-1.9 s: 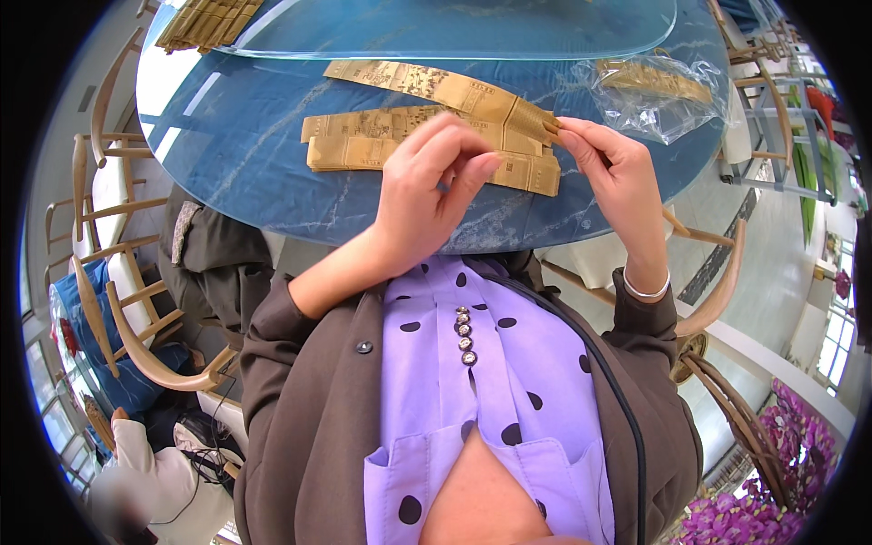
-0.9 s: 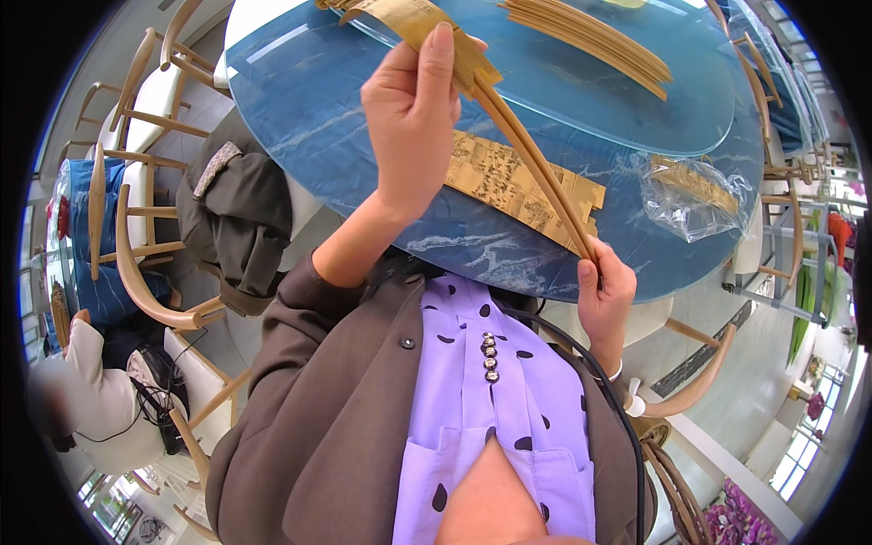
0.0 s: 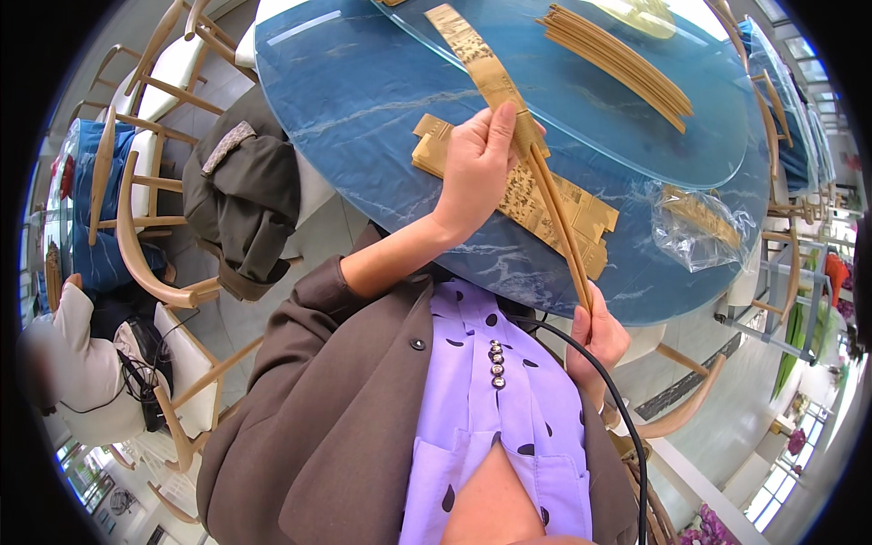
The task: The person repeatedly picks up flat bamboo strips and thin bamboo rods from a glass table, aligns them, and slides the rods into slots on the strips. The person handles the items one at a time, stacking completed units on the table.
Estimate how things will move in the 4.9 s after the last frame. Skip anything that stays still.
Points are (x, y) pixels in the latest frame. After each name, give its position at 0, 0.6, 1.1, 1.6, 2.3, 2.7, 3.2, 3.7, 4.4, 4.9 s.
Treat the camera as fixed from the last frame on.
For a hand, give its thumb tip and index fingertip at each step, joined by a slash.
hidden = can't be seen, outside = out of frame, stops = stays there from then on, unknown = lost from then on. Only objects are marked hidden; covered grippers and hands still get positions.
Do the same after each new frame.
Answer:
gold printed paper sleeve: (490, 76) (495, 85) (508, 90) (520, 100) (551, 111) (560, 127) (543, 118) (546, 120) (539, 119) (556, 131)
pair of wooden chopsticks: (556, 211) (555, 212) (558, 209) (555, 203) (566, 201) (566, 192) (549, 175) (553, 166) (540, 135) (555, 137)
left hand: (510, 103)/(538, 134) (508, 104)/(513, 148) (524, 116)/(529, 152) (539, 126)/(537, 157) (568, 133)/(561, 162) (565, 152)/(560, 178) (554, 128)/(556, 146) (551, 129)/(541, 165) (539, 87)/(559, 109) (570, 113)/(573, 127)
right hand: (575, 304)/(588, 281) (572, 304)/(588, 281) (571, 294)/(587, 272) (566, 290)/(586, 268) (564, 289)/(585, 267) (551, 292)/(573, 280) (540, 286)/(560, 272) (541, 271)/(566, 263) (536, 260)/(551, 231) (523, 265)/(542, 246)

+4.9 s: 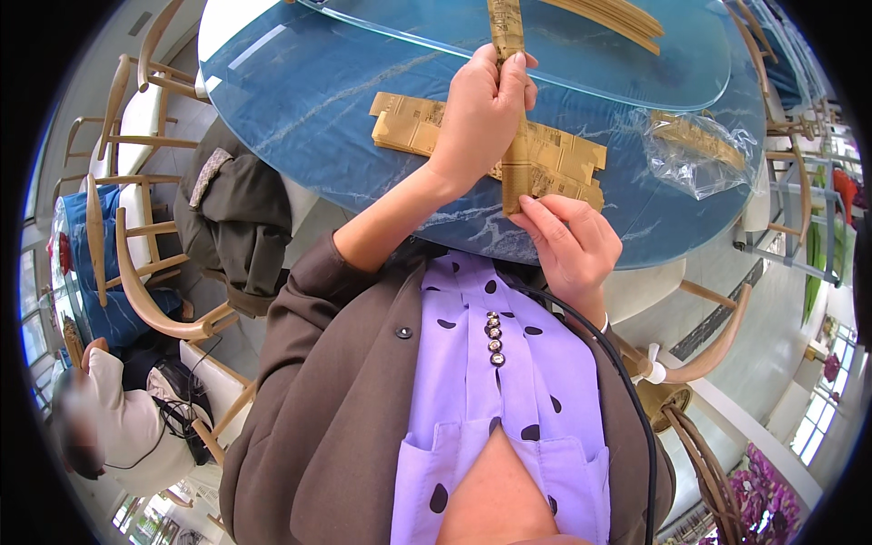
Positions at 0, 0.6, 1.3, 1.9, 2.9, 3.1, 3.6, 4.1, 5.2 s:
gold printed paper sleeve: (512, 75) (516, 74) (514, 70) (534, 80) (460, 21) outside outside hidden hidden
pair of wooden chopsticks: (512, 82) (516, 80) (514, 75) (534, 83) (460, 21) outside outside hidden hidden
left hand: (522, 53)/(532, 67) (524, 73)/(528, 88) (522, 64)/(531, 78) (543, 96)/(548, 128) (462, 52)/(454, 44) outside outside outside (546, 145)/(540, 133)
right hand: (512, 222)/(525, 198) (507, 217)/(512, 203) (507, 212)/(519, 182) (530, 199)/(509, 201) (501, 181)/(513, 143) (514, 177)/(522, 146) (554, 164)/(555, 150) (572, 155)/(573, 141) (573, 14)/(580, 7)

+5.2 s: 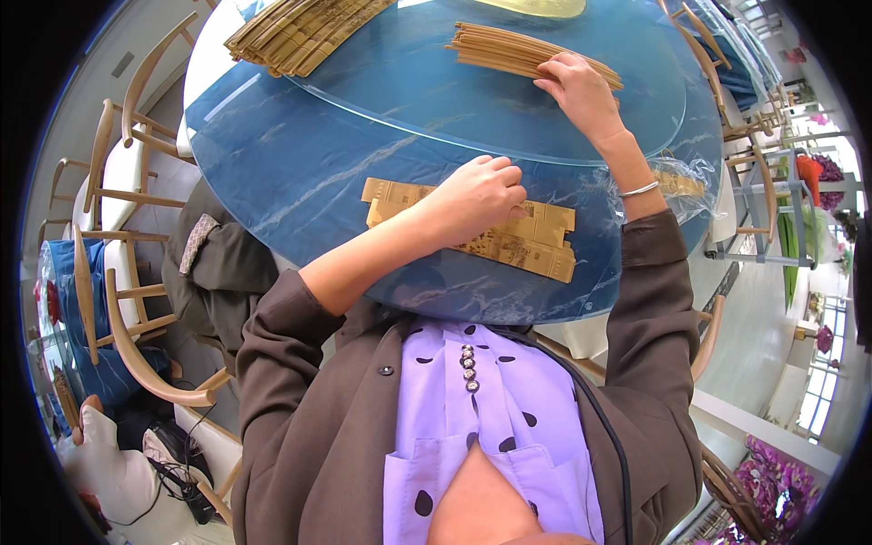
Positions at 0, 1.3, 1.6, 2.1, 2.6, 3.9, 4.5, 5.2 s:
gold printed paper sleeve: (474, 213) (474, 213) (474, 213) (474, 213) (472, 205) (477, 206) (467, 198) (463, 191)
pair of wooden chopsticks: hidden (542, 103) (547, 102) (586, 184) (592, 241) (590, 240) (593, 236) (598, 231)
left hand: (520, 214)/(513, 203) (509, 200)/(503, 191) (501, 135)/(483, 107) (524, 146)/(496, 156) (530, 229)/(530, 203) (550, 233)/(545, 221) (547, 245)/(558, 211) (532, 220)/(534, 187)
right hand: (538, 78)/(544, 70) (538, 102)/(542, 94) (543, 108)/(552, 100) (569, 187)/(578, 171) (563, 233)/(567, 240) (557, 253)/(548, 248) (556, 228)/(556, 231) (560, 216)/(566, 227)

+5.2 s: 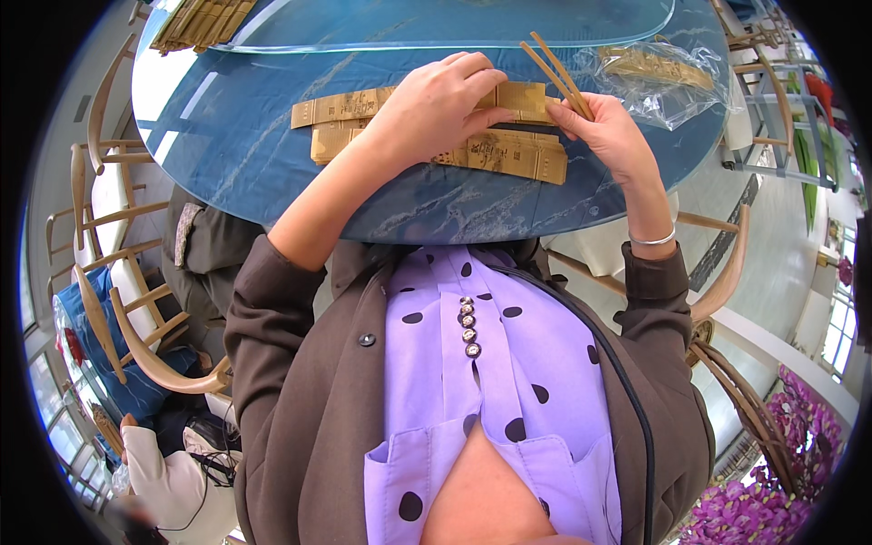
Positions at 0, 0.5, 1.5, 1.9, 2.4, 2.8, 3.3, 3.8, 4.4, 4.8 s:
left hand: (506, 116)/(501, 79) (516, 121)/(525, 79) (516, 114)/(504, 107) (515, 115)/(507, 108) (514, 120)/(511, 113) (518, 122)/(518, 117) (520, 149)/(520, 131) (513, 126)/(508, 111) (516, 127)/(519, 95) (512, 136)/(513, 101)
right hand: (542, 109)/(554, 123) (555, 106)/(544, 108) (538, 137)/(537, 135) (546, 140)/(533, 138) (536, 138)/(527, 144) (535, 143)/(528, 150) (546, 145)/(532, 150) (544, 142)/(533, 137) (534, 122)/(541, 122) (534, 126)/(528, 117)

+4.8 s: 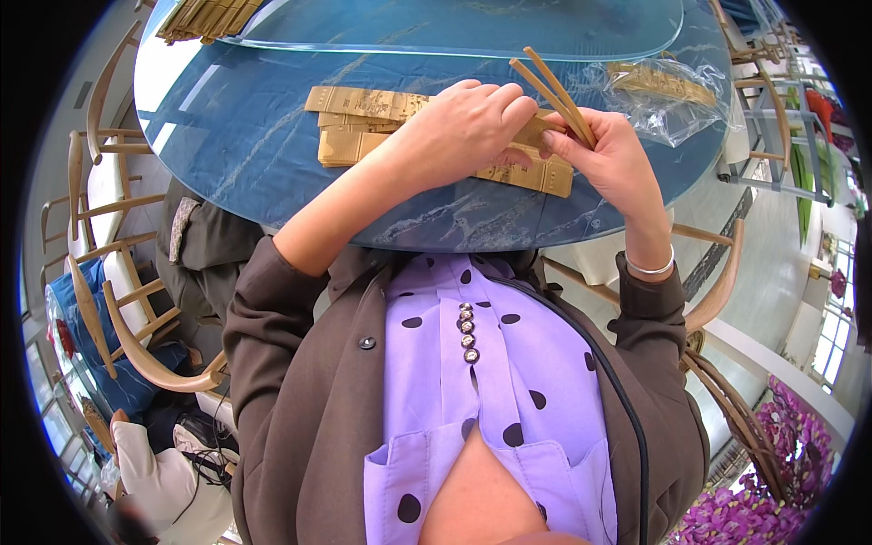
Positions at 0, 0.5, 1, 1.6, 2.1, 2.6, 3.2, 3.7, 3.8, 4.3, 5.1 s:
gold printed paper sleeve: (428, 109) (439, 101) (439, 105) (432, 102) (428, 106) (427, 111) (421, 108) (424, 111) (424, 111) (465, 75) (280, 20)
pair of wooden chopsticks: (593, 143) (598, 142) (605, 142) (641, 171) (639, 166) (605, 168) (622, 160) (622, 162) (617, 161) (623, 168) (479, 92)
left hand: (520, 148)/(523, 113) (531, 155)/(535, 117) (528, 154)/(533, 119) (525, 144)/(526, 106) (526, 142)/(526, 104) (527, 144)/(521, 110) (526, 130)/(511, 113) (528, 143)/(519, 112) (527, 144)/(520, 114) (512, 111)/(489, 99) (327, 18)/(365, 6)
right hand: (543, 139)/(537, 129) (547, 145)/(546, 139) (544, 141)/(562, 138) (624, 151)/(617, 163) (603, 152)/(618, 148) (573, 155)/(587, 148) (596, 151)/(609, 149) (597, 147)/(601, 140) (589, 146)/(593, 139) (571, 140)/(579, 129) (543, 162)/(555, 119)

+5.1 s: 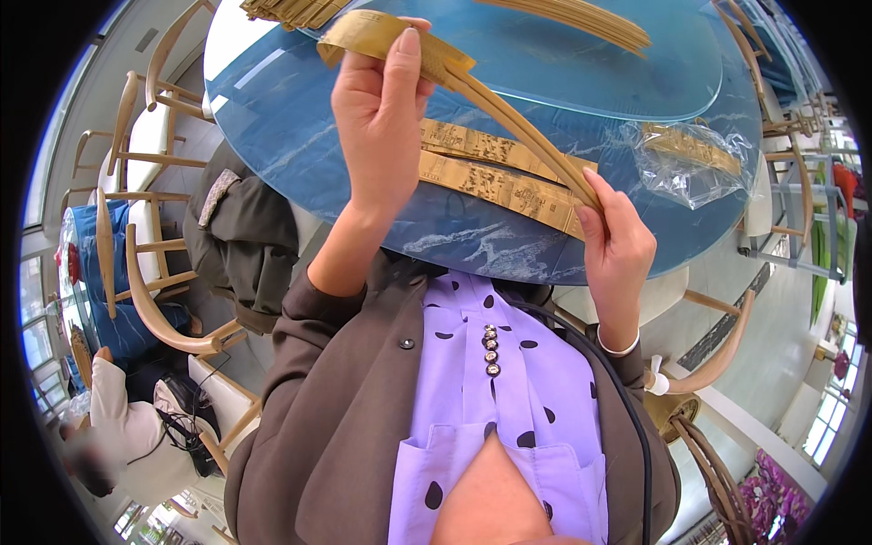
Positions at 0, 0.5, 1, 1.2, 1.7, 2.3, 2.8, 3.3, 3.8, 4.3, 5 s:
gold printed paper sleeve: (373, 30) (445, 66) (391, 67) (399, 76) (416, 71) (436, 73) (425, 74) (452, 78) (453, 76) (463, 81) (478, 90)
pair of wooden chopsticks: (525, 132) (539, 158) (530, 154) (546, 161) (534, 147) (556, 169) (550, 169) (551, 162) (542, 156) (538, 149) (498, 118)
left hand: (414, 40)/(445, 37) (469, 87)/(510, 100) (424, 76)/(463, 82) (427, 83)/(464, 90) (450, 85)/(487, 99) (499, 117)/(506, 129) (438, 86)/(480, 100) (465, 99)/(475, 118) (452, 69)/(487, 92) (463, 75)/(498, 94) (482, 86)/(506, 113)
right hand: (570, 205)/(587, 167) (581, 235)/(590, 204) (607, 228)/(622, 187) (652, 232)/(636, 178) (618, 226)/(599, 223) (620, 245)/(606, 234) (613, 248)/(600, 237) (613, 245)/(601, 232) (596, 243)/(585, 230) (594, 241)/(582, 227) (571, 234)/(564, 218)

